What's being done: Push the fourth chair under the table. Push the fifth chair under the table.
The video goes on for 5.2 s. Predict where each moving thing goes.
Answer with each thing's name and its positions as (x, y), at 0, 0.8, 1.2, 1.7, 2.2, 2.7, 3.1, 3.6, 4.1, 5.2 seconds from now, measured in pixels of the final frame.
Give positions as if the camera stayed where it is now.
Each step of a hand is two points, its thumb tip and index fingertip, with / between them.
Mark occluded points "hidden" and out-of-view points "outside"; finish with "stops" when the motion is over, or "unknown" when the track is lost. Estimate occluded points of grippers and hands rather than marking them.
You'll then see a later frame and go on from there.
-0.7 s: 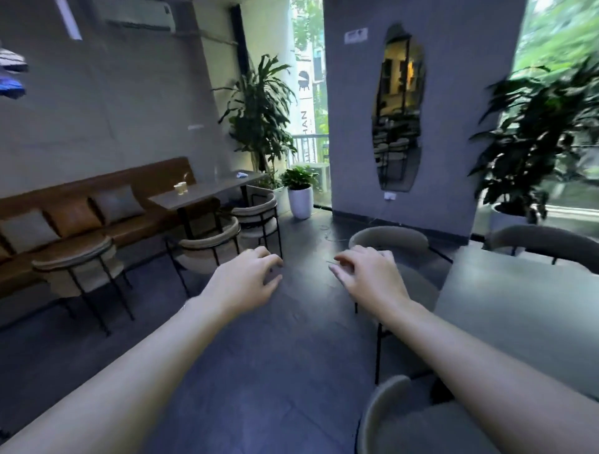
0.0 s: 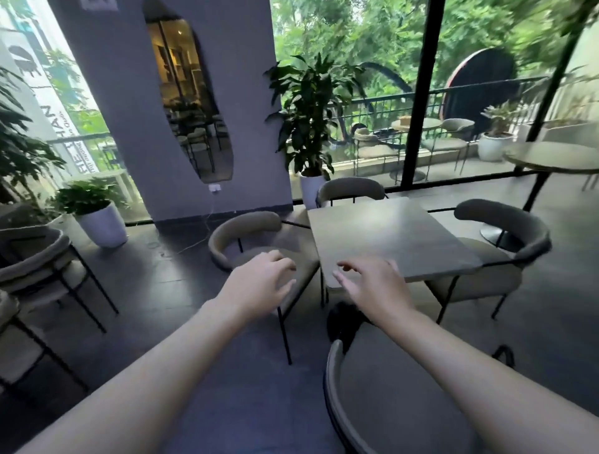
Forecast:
gray padded chair with black metal frame: (402, 393) (387, 413) (394, 410) (411, 410) (421, 399) (423, 382) (407, 372) stops
left hand: (295, 276)/(293, 268) outside/(353, 428) (366, 451)/(350, 429) outside outside/(423, 453) (462, 445)/(432, 435) (448, 413)/(430, 395) (266, 278)/(260, 272) (120, 206)/(122, 201) (124, 123)/(127, 120)
right hand: (335, 270)/(338, 265) outside outside outside outside (478, 442)/(482, 441) (471, 423)/(467, 402) (273, 276)/(277, 262) (129, 189)/(136, 183) (136, 125)/(142, 125)

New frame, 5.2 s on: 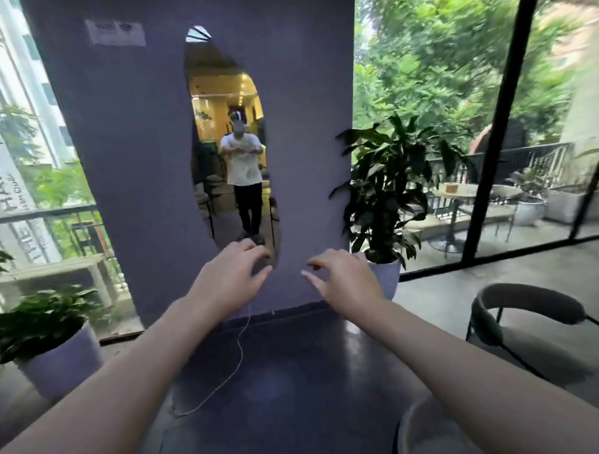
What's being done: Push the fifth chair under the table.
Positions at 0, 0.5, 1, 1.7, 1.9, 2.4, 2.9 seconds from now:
gray padded chair with black metal frame: (438, 432) (438, 432) (438, 432) (432, 449) (438, 453) outside outside
left hand: (271, 266)/(270, 255) (353, 213)/(356, 209) (421, 289)/(431, 290) (391, 419)/(403, 420) (397, 422)/(412, 422) (399, 436)/(406, 423) outside
right hand: (302, 270)/(307, 264) (375, 220)/(381, 220) (431, 308)/(443, 316) (389, 440)/(398, 449) (396, 440)/(407, 453) outside outside

